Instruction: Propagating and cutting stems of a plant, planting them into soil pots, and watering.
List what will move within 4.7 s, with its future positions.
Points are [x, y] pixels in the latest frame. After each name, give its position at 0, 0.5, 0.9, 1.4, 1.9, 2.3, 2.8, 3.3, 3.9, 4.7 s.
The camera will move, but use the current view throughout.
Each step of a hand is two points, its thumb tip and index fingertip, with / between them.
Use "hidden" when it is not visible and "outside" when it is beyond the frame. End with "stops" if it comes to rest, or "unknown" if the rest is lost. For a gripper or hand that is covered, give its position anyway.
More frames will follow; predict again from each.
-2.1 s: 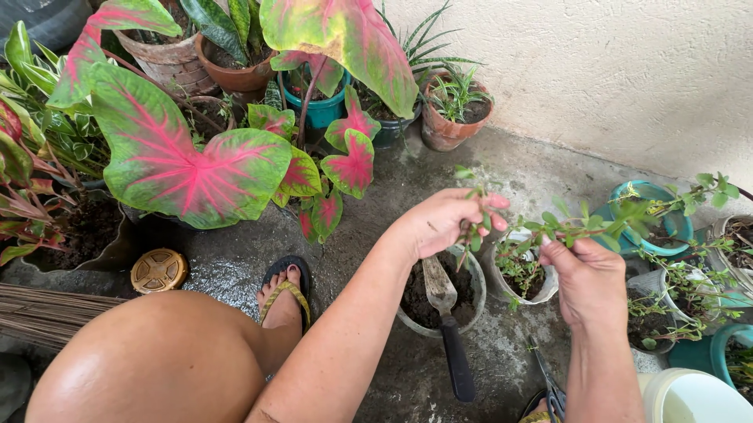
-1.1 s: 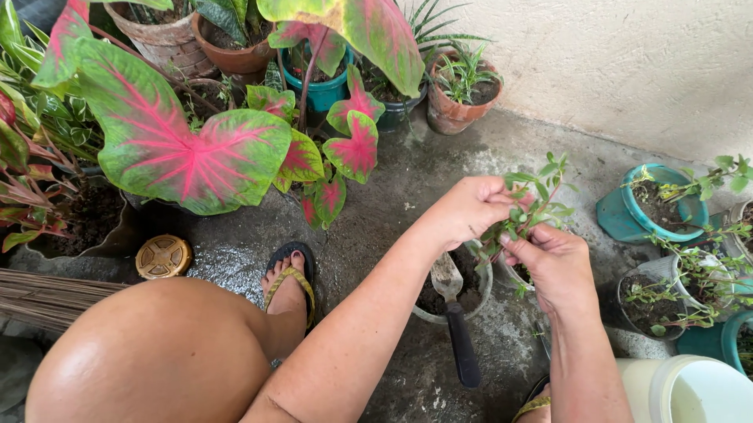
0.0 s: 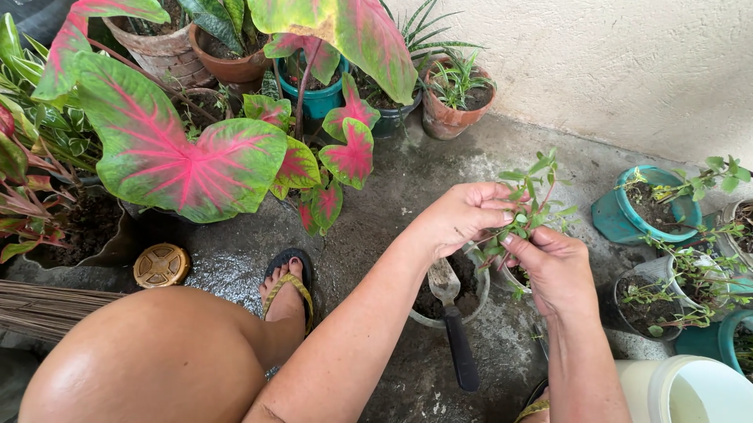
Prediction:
bunch of leafy stem cuttings: [526, 211] [526, 216] [529, 213] [528, 208] [503, 201] [453, 183] [439, 185] [434, 204] [454, 214] [456, 238]
black-handled garden trowel: [451, 309] [451, 309] [451, 309] [451, 309] [451, 309] [454, 311] [504, 279] [474, 299] [482, 293] [497, 307]
left hand: [509, 217]/[523, 199] [500, 241]/[505, 236] [500, 242]/[497, 241] [504, 235]/[502, 235] [486, 230]/[480, 230] [454, 216]/[447, 221] [443, 215]/[432, 220] [435, 231]/[430, 231] [450, 239]/[444, 237] [442, 257]/[439, 254]
right hand: [508, 240]/[505, 231] [509, 244]/[507, 237] [516, 235]/[512, 232] [521, 229]/[520, 222] [512, 245]/[514, 231] [440, 352]/[471, 327] [532, 303]/[533, 285] [483, 317]/[497, 321] [492, 302]/[508, 317] [532, 352]/[527, 320]

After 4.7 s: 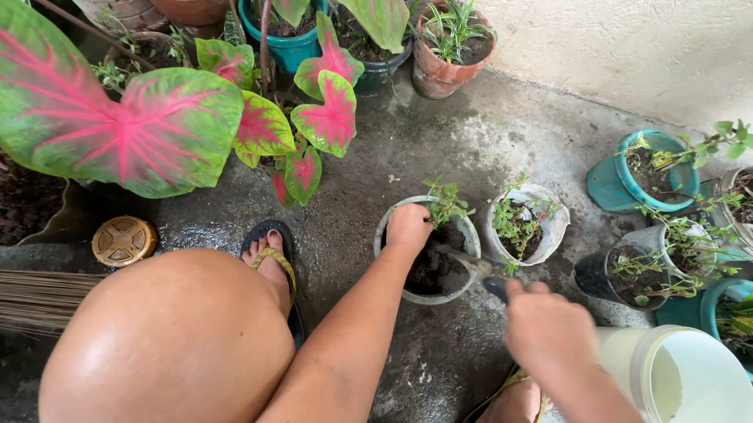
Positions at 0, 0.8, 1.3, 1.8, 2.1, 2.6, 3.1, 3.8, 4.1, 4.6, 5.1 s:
bunch of leafy stem cuttings: [445, 204] [445, 208] [440, 208] [439, 206] [441, 207] [439, 208] [439, 212] [437, 216] [436, 217] [435, 222] [440, 213]
black-handled garden trowel: [487, 277] [488, 282] [481, 270] [512, 279] [494, 270] [494, 260] [487, 255] [485, 261] [482, 258] [482, 256] [514, 253]
left hand: [429, 224]/[427, 221] [422, 220]/[422, 224] [418, 216]/[420, 222] [417, 214]/[420, 220] [417, 214]/[419, 219] [417, 216]/[419, 221] [420, 216]/[421, 223] [427, 249]/[416, 217] [427, 241]/[420, 231] [418, 218]/[420, 225] [420, 233]/[419, 227]
right hand: [520, 323]/[517, 290] [515, 310]/[517, 293] [497, 295]/[505, 295] [556, 304]/[555, 281] [541, 284]/[540, 279] [531, 292]/[532, 275] [504, 277]/[512, 273] [505, 282]/[508, 273] [500, 285]/[503, 275] [499, 284]/[502, 271] [539, 284]/[543, 274]

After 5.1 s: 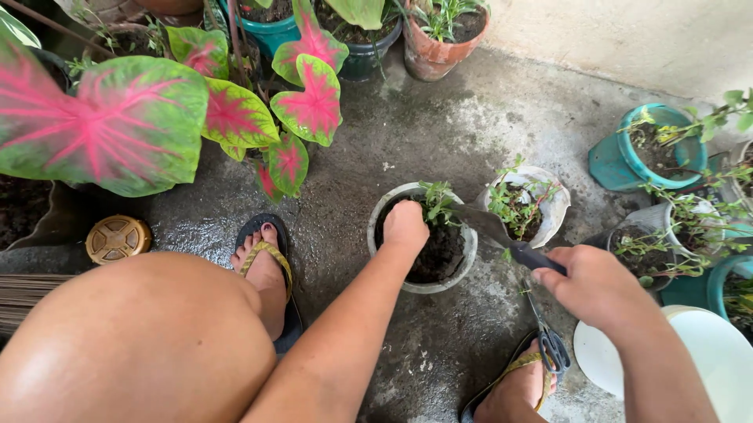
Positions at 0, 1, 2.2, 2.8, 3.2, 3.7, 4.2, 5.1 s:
black-handled garden trowel: [512, 247] [488, 269] [479, 261] [474, 275] [502, 281] [485, 273] [474, 287] [490, 294]
left hand: [417, 225]/[417, 218] [414, 221]/[414, 221] [427, 222]/[427, 204] [421, 211]/[423, 210] [422, 229]/[426, 225] [449, 273]/[459, 268] [444, 277]/[449, 265] [434, 252]/[439, 250]
right hand: [539, 277]/[544, 267] [521, 298]/[529, 282] [500, 287]/[510, 289] [496, 298]/[509, 297] [536, 301]/[549, 314] [512, 285]/[523, 288] [502, 288]/[523, 304] [524, 304]/[530, 314]

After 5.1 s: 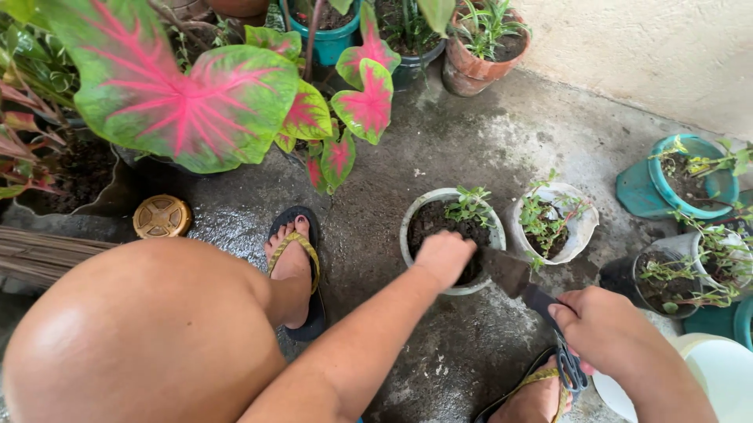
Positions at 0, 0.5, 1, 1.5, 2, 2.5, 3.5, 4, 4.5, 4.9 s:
black-handled garden trowel: [527, 290] [530, 281] [505, 279] [514, 303] [492, 285] [468, 282] stops
dark-handled scissors: [567, 362] [567, 362] [567, 362] [567, 362] [567, 362] [567, 362] [567, 362] [565, 353] [564, 344] [583, 371]
left hand: [458, 258]/[463, 258] [445, 224]/[448, 207] [439, 230]/[444, 227] [451, 242]/[459, 231] [440, 198]/[438, 182] [443, 198]/[442, 185] [461, 204]/[458, 191] [502, 171]/[498, 147] [519, 178]/[521, 152] [544, 173]/[549, 149]
right hand: [552, 311]/[556, 321] [544, 303]/[543, 310] [522, 303]/[525, 302] [534, 328]/[529, 343] [513, 317]/[500, 322] [482, 309]/[473, 313] [534, 364]/[535, 365] unknown

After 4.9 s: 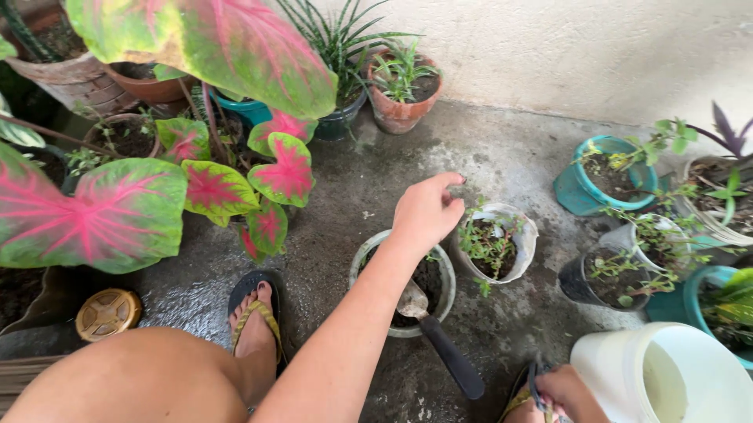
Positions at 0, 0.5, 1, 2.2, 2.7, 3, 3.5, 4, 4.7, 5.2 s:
dark-handled scissors: [539, 382] [595, 297] [554, 278] [525, 264] [586, 256] [555, 265] [517, 253] [510, 251] [604, 350] [542, 367]
small leafy sprig cuttings: hidden hidden hidden hidden [469, 178] [460, 194] [468, 195] [484, 212] [499, 183] [487, 227]
left hand: [462, 199]/[462, 175] [454, 233]/[473, 217] [473, 226]/[482, 219] [497, 224]/[502, 220] [467, 174]/[466, 175] [460, 184]/[462, 179] [464, 198]/[464, 190] [483, 220]/[484, 205] [496, 187]/[500, 172] [481, 231]/[488, 215]
right hand: [535, 382]/[541, 393] [600, 327]/[585, 309] [555, 314]/[557, 315] [537, 292]/[551, 288] [599, 280]/[619, 279] [576, 292]/[586, 294] [525, 273]/[543, 273] [516, 270]/[532, 269] [598, 339]/[599, 349] [540, 381]/[557, 385]

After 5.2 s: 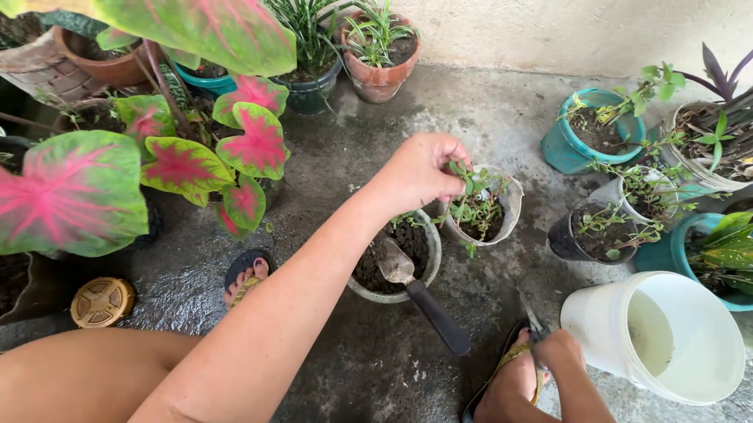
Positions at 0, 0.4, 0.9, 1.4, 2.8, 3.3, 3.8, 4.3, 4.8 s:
small leafy sprig cuttings: [468, 183] [459, 190] [461, 190] [458, 173] [409, 152] [373, 106] [355, 102] [354, 114] [357, 120]
white pot with leafy plant: [482, 207] [482, 207] [482, 207] [482, 207] [482, 207] [482, 207] [480, 202] [450, 152] [438, 117]
left hand: [462, 188]/[469, 170] [453, 199]/[457, 182] [458, 198]/[461, 178] [454, 186]/[453, 156] [413, 172]/[402, 178] [390, 127]/[393, 133] [370, 124]/[375, 126] [365, 131]/[370, 128] [369, 136]/[372, 132]
right hand: [534, 340]/[551, 343] [503, 240]/[496, 234] [440, 236]/[432, 234] [455, 218]/[445, 228] [485, 272]/[485, 278] [522, 262]/[517, 270] [494, 239]/[486, 238] [458, 202]/[454, 200] [491, 170]/[495, 166]

